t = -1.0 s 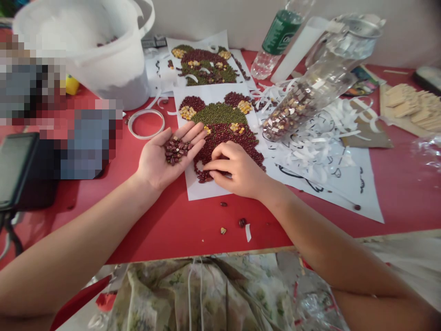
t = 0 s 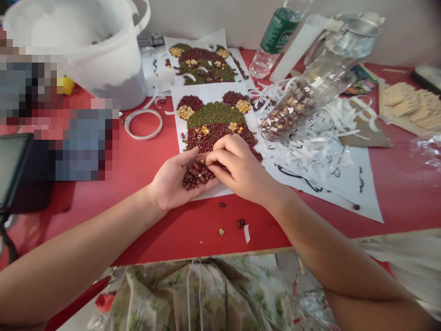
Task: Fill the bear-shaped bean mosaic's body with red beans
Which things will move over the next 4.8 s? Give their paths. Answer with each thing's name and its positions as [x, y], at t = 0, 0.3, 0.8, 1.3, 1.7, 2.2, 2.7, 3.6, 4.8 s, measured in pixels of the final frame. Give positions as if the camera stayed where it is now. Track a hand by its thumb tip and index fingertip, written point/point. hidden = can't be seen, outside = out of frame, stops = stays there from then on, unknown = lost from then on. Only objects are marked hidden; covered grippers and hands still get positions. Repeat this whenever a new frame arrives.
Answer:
handful of mixed beans: [196, 174] [191, 167] [172, 148] stops
left hand: [200, 151]/[213, 152] [188, 141]/[210, 136] [167, 126]/[182, 118] [168, 127]/[184, 119] stops
right hand: [210, 163]/[209, 170] [223, 151]/[219, 155] [225, 191]/[228, 192] [204, 165]/[202, 173] [200, 167]/[199, 170] [212, 150]/[211, 156] [218, 164]/[219, 170] [220, 177]/[213, 176] [242, 143]/[241, 147]

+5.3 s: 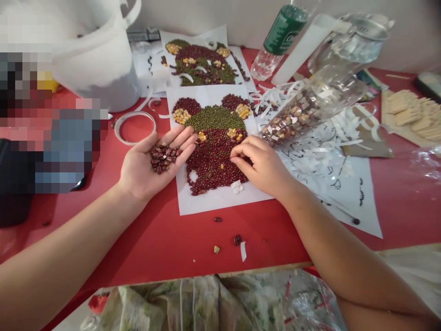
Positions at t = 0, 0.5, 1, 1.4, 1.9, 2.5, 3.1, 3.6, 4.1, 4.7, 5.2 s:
handful of mixed beans: [163, 157] [163, 158] [163, 158] [164, 158] [160, 156] [164, 159] [175, 172] [172, 162] [178, 179] [181, 185] [150, 146]
left hand: [159, 132]/[176, 126] [159, 133]/[174, 126] [159, 133]/[175, 126] [159, 133]/[175, 127] [156, 132]/[171, 124] [160, 134]/[176, 126] [171, 146]/[193, 137] [169, 140]/[185, 129] [182, 157]/[197, 145] [188, 168]/[192, 161] [146, 128]/[157, 114]
right hand: [234, 157]/[232, 161] [235, 161]/[225, 163] [238, 168]/[224, 161] [242, 161]/[224, 157] [240, 167]/[222, 166] [238, 162]/[222, 163] [180, 189]/[177, 182] [207, 140]/[197, 146] [184, 171]/[185, 173] [188, 178]/[190, 182] [190, 133]/[185, 135]

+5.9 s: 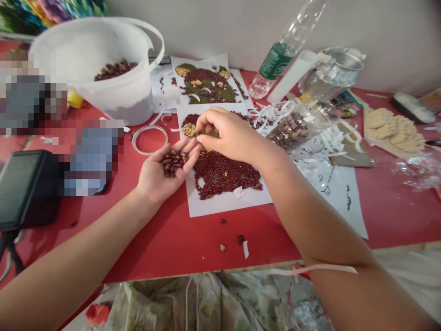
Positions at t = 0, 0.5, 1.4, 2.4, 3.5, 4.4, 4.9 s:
clear plastic bottle of mixed beans: [298, 128] [298, 128] hidden [236, 162] [234, 164] stops
handful of mixed beans: [174, 163] [194, 182] [187, 172] [203, 144] [208, 148] [212, 148] hidden
left hand: [171, 145]/[185, 133] [192, 163]/[212, 157] [183, 155]/[194, 148] [191, 119]/[202, 133] [186, 117]/[214, 131] [196, 121]/[215, 129] [211, 128]/[222, 131]
right hand: [201, 139]/[197, 136] [195, 195]/[182, 188] unknown

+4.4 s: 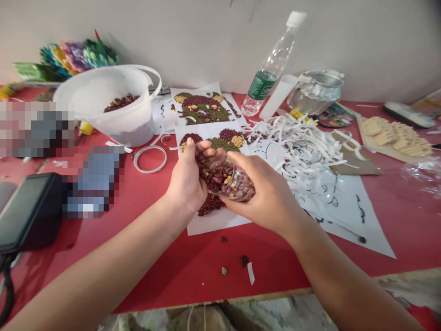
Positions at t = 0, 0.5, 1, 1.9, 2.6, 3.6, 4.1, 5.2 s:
clear plastic bottle of mixed beans: [230, 177] [228, 178] [230, 180] [291, 134] [284, 140] stops
handful of mixed beans: [207, 164] hidden hidden [187, 187] [191, 192] [174, 174] [175, 175] [190, 191]
left hand: [191, 140]/[207, 146] [204, 145]/[213, 147] [208, 151]/[217, 151] [188, 176]/[201, 160] [184, 168]/[206, 165] [163, 156]/[180, 149] [164, 156]/[183, 150] [182, 168]/[204, 165]
right hand: [226, 191]/[224, 156] [226, 191]/[223, 156] [225, 195]/[219, 158] [278, 137]/[312, 112] [207, 197]/[195, 193] [205, 196]/[203, 198] [201, 202]/[202, 202] [198, 197]/[193, 199]

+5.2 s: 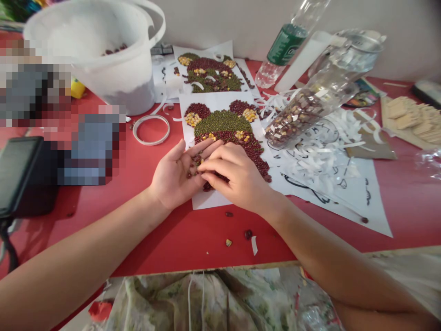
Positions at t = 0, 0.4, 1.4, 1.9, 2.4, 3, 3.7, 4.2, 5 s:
handful of mixed beans: [194, 166] [194, 169] [181, 150] [182, 150] [196, 164] [196, 174] [197, 181] [178, 146] [176, 146]
left hand: [187, 140]/[210, 138] [191, 142]/[217, 140] [168, 127]/[189, 124] [169, 128]/[190, 125] [185, 139]/[209, 137] [193, 144]/[221, 140] [196, 146]/[219, 138] [163, 127]/[180, 118] [162, 128]/[179, 120]
right hand: [205, 170]/[198, 173] [200, 169]/[196, 174] [208, 171]/[208, 176] [207, 172]/[207, 177] [210, 166]/[203, 170] [201, 173]/[202, 180] [198, 176]/[200, 182] [211, 168]/[211, 173] [213, 170]/[207, 175]

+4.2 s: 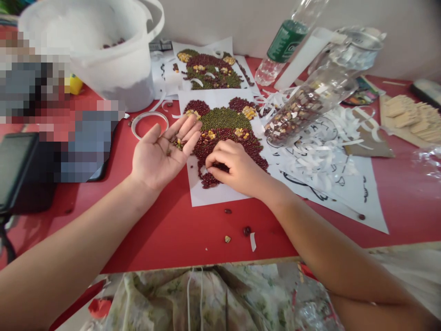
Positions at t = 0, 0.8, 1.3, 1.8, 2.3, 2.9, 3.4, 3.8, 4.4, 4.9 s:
right hand: [210, 165]/[210, 170] [212, 167]/[206, 173] [214, 168]/[204, 175] [209, 162]/[202, 165] [194, 154]/[194, 159] [208, 161]/[210, 166] [208, 167]/[208, 173] [207, 170]/[209, 178] [205, 167]/[204, 174] [205, 170]/[206, 177]

